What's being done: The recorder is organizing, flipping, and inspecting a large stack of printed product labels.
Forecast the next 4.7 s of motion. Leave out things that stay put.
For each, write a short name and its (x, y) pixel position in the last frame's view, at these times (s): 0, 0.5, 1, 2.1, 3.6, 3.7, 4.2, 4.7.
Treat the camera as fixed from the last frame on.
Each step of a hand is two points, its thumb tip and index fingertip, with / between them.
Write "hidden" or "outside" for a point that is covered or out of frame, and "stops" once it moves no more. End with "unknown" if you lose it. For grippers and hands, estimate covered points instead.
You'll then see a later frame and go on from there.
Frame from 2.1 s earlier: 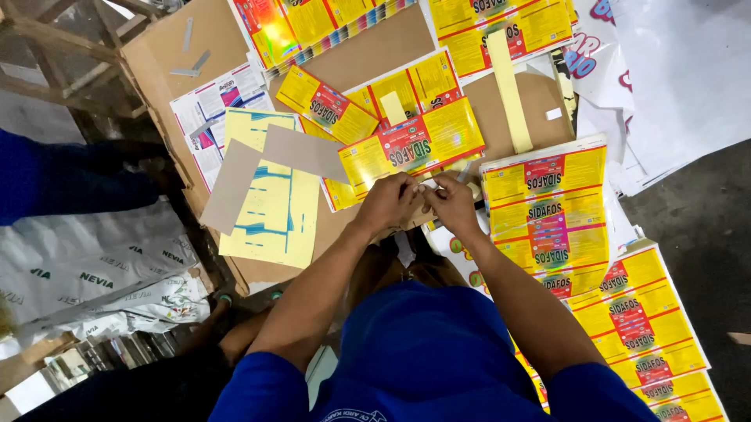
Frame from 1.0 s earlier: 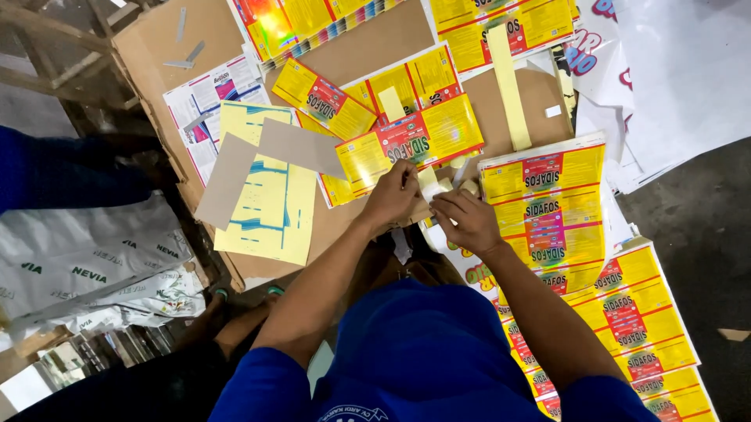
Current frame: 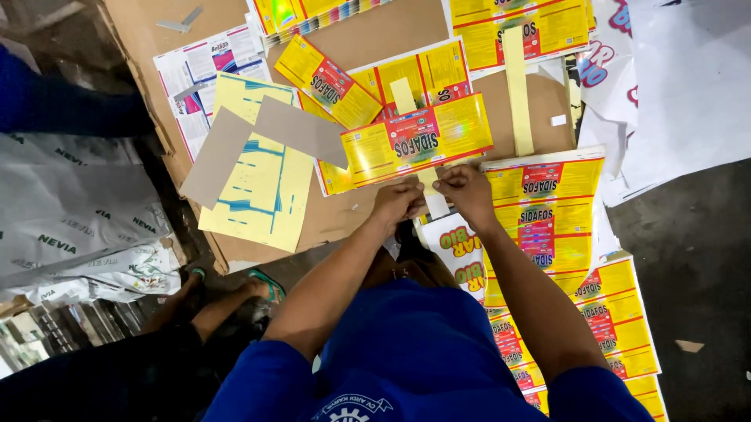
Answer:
pale yellow paper band strip with white reverse: (432, 191) (430, 190) (397, 96) (399, 88) (399, 91) (399, 91) (402, 121) (405, 124)
left hand: (421, 186)/(424, 193) (424, 193)/(423, 193) (410, 190)/(393, 132) (402, 177)/(385, 99) (399, 164)/(399, 146) stops
right hand: (435, 184)/(443, 180) (434, 185)/(439, 179) (421, 89)/(428, 79) (405, 87)/(415, 78) (417, 88)/(427, 55) (400, 90)/(415, 57) (421, 139)/(413, 134) (434, 149)/(414, 134)

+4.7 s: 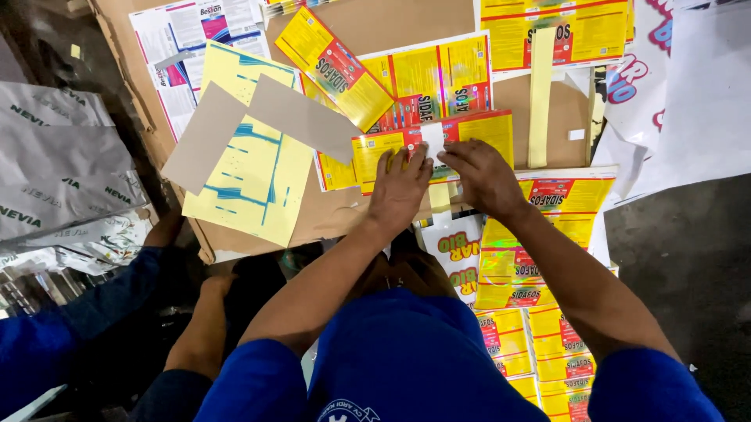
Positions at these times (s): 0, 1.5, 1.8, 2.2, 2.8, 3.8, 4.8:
pale yellow paper band strip with white reverse: (433, 143) (433, 148) (433, 148) (432, 147) (434, 145) (435, 151) (429, 161)
left hand: (417, 183)/(426, 159) (418, 188)/(426, 164) (431, 192)/(427, 167) (426, 176)/(428, 166) (428, 169)/(424, 167) (434, 174)/(437, 146) (442, 166)/(447, 144)
right hand: (461, 174)/(442, 156) (451, 182)/(444, 175) (448, 175)/(443, 170) (445, 175)/(443, 166) (439, 170)/(449, 163) (460, 133)/(470, 127) unknown

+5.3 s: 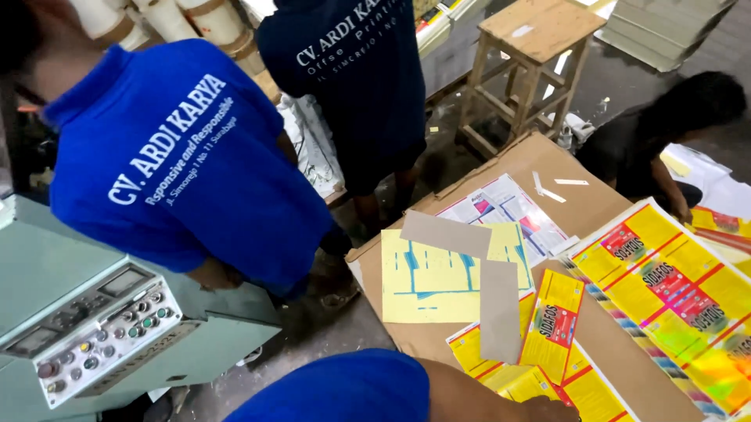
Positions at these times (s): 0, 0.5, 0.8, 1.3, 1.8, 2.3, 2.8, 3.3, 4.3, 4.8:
stack of yellow and red SIDAFOS labels: (554, 325) (554, 325) (554, 325) (554, 325) (554, 325) (554, 325) (554, 325) (554, 325) (539, 312) (540, 315)

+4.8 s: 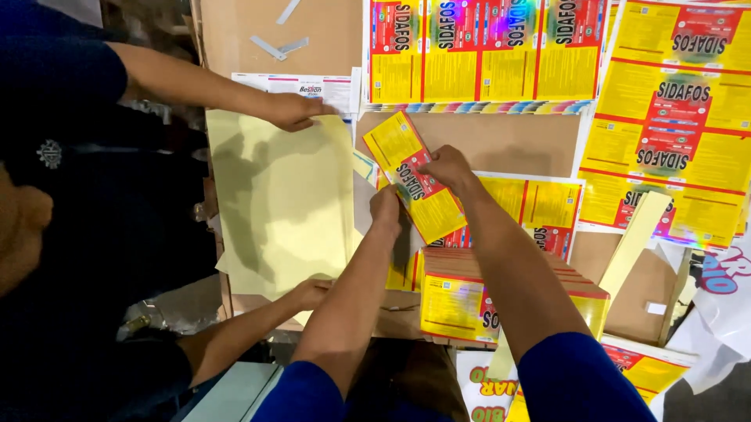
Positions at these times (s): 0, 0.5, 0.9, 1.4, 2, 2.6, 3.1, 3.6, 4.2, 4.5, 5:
stack of yellow and red SIDAFOS labels: (414, 177) (404, 168) (431, 195) outside outside outside outside outside outside outside outside
left hand: (394, 186)/(399, 187) (386, 175)/(396, 179) (398, 195)/(401, 178) outside outside outside outside outside outside/(439, 421) outside outside
right hand: (418, 171)/(427, 167) (406, 164)/(416, 149) (450, 222)/(455, 181) outside outside outside outside/(541, 414) outside/(493, 391) (517, 420)/(492, 384) outside/(518, 399) outside/(516, 416)

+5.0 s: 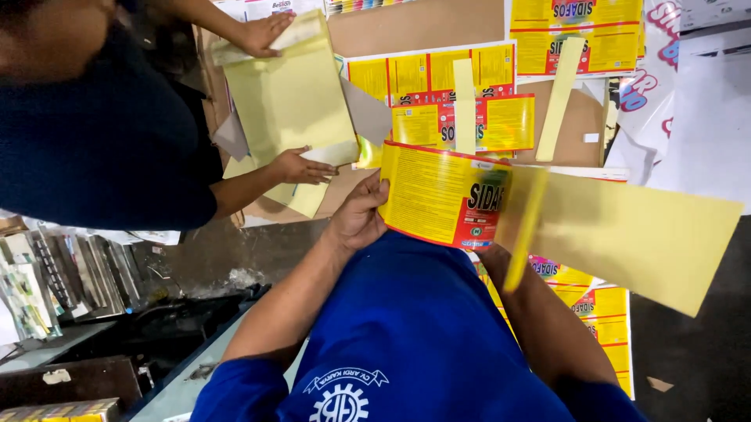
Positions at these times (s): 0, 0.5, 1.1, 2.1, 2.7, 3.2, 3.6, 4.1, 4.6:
stack of yellow and red SIDAFOS labels: (464, 199) (458, 202) (452, 207) (455, 217) (460, 210) (464, 204) (462, 205) (463, 209) (456, 211)
left hand: (384, 187)/(407, 168) (385, 197)/(405, 168) (376, 198)/(398, 167) (378, 209)/(402, 182) (384, 202)/(406, 174) (392, 200)/(414, 175) (387, 199)/(409, 175) (381, 194)/(409, 182) (378, 195)/(403, 173)
right hand: (502, 232)/(483, 219) (496, 240)/(477, 227) (492, 246)/(474, 234) (493, 249)/(475, 237) (500, 245)/(482, 233) (507, 240)/(489, 228) (509, 240)/(490, 229) (476, 199)/(458, 191) unknown

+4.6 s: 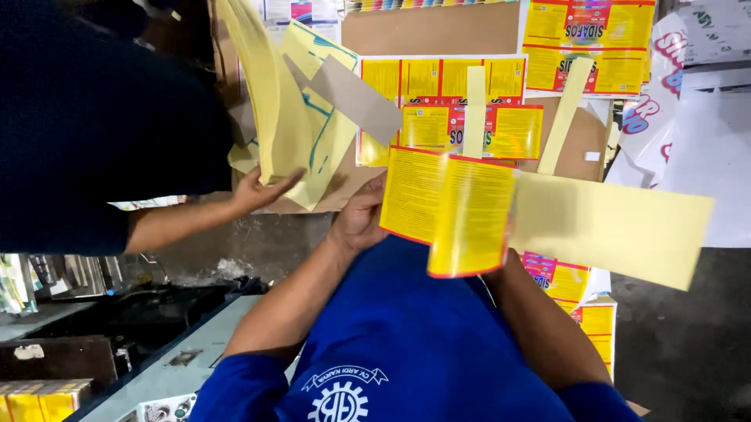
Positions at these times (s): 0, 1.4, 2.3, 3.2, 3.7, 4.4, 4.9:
stack of yellow and red SIDAFOS labels: (464, 209) (463, 204) (463, 207) (456, 195) (451, 194) (448, 203) (456, 201)
left hand: (388, 187)/(414, 167) (389, 186)/(414, 168) (392, 189)/(418, 170) (380, 177)/(403, 159) (375, 180)/(394, 163) (381, 187)/(402, 168) (380, 174)/(405, 160)

